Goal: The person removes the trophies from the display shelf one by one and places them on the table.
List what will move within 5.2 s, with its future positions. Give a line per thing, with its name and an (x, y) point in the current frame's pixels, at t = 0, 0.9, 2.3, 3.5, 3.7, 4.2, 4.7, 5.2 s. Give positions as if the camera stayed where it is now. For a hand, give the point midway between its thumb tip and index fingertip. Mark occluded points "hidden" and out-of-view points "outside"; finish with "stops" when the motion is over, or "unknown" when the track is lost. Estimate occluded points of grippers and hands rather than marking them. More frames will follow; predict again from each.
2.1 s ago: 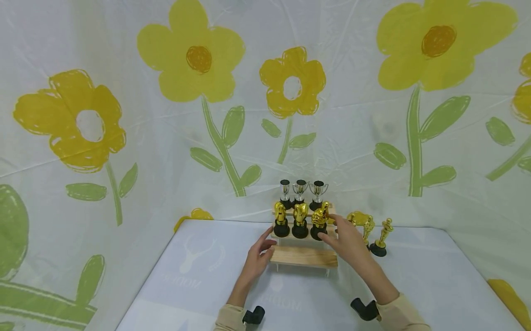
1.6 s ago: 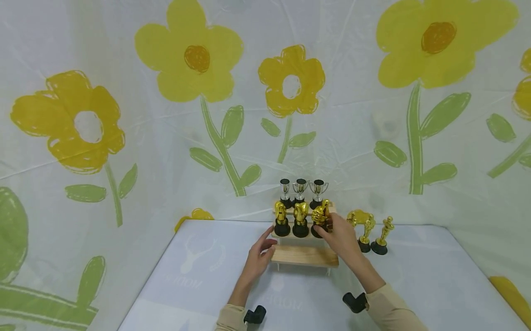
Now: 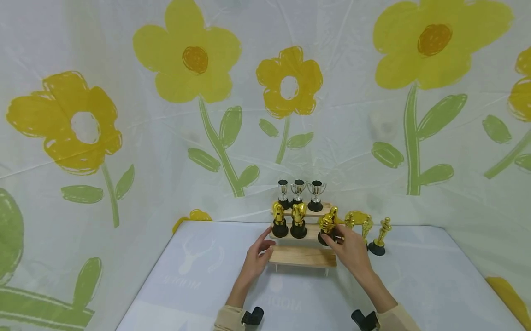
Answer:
gold thumbs-up trophy: (328, 225) (344, 233) (347, 248) stops
right hand: (325, 236) (339, 244) (346, 255) (349, 256) (348, 256) (346, 268) (338, 259) (325, 246)

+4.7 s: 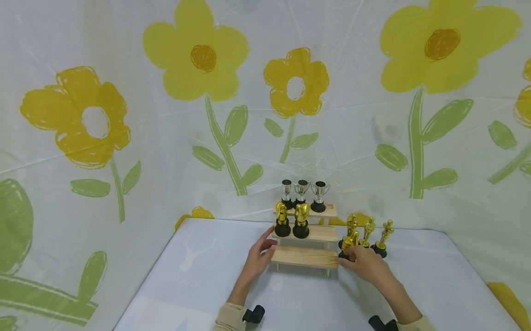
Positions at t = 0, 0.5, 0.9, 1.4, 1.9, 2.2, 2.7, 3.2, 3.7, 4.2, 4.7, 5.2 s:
gold fist-shaped trophy: (302, 221) (302, 221) (302, 221) (301, 220) (301, 220) (301, 220) (301, 223) (305, 233) (311, 242) (325, 252) (343, 258) (360, 262)
right hand: (339, 260) (328, 246) (312, 232) (301, 224) (297, 225) (297, 226) (298, 228) (301, 239) (308, 249) (320, 256) (339, 264) (357, 267)

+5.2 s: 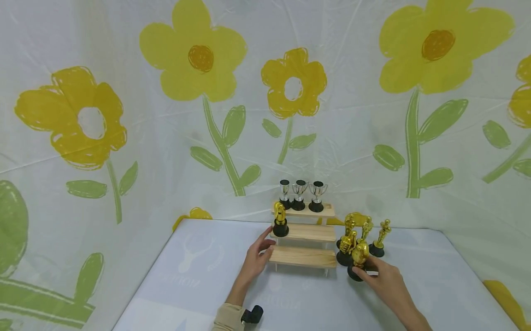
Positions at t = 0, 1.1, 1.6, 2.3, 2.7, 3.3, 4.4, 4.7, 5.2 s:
gold fist-shaped trophy: (358, 261) (364, 252) stops
right hand: (356, 267) (364, 256) (364, 254) (365, 254) (364, 255) (365, 263) (348, 268) (339, 260) (323, 247)

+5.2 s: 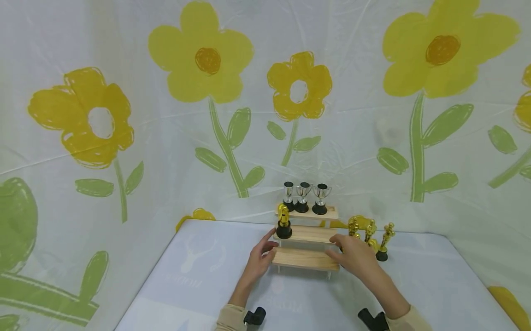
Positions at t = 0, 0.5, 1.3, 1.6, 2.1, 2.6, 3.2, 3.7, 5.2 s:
gold hand-shaped trophy: (284, 222) (284, 222) (284, 222) (284, 221) (284, 221) (284, 221) (284, 222) (288, 225) (351, 257)
right hand: (327, 249) (307, 242) (285, 226) (282, 224) (281, 225) (282, 224) (282, 224) (285, 228) (348, 267)

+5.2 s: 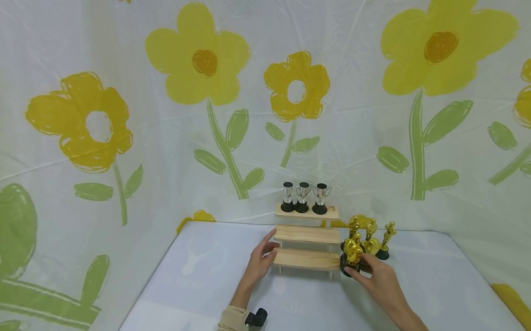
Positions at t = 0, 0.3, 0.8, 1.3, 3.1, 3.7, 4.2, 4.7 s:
gold hand-shaped trophy: (352, 257) (373, 258) (389, 258) (389, 258) (387, 255) (385, 251) stops
right hand: (349, 267) (370, 266) (388, 266) (389, 264) (387, 264) (395, 279) (382, 255) (371, 240)

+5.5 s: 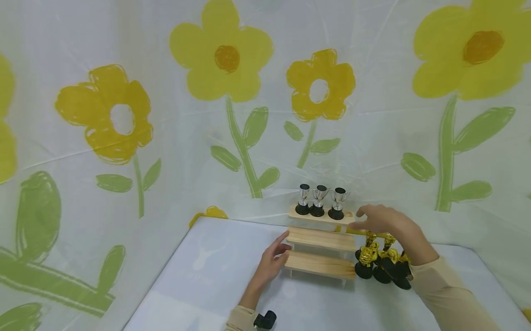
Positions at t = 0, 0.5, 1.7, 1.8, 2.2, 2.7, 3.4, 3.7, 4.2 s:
silver cup trophy: (338, 203) (338, 203) (338, 202) (338, 202) (339, 203) (341, 211) (349, 237) (355, 247) (368, 260)
right hand: (353, 224) (344, 211) (334, 212) (334, 212) (334, 213) (336, 220) (345, 244) (350, 253) (363, 268)

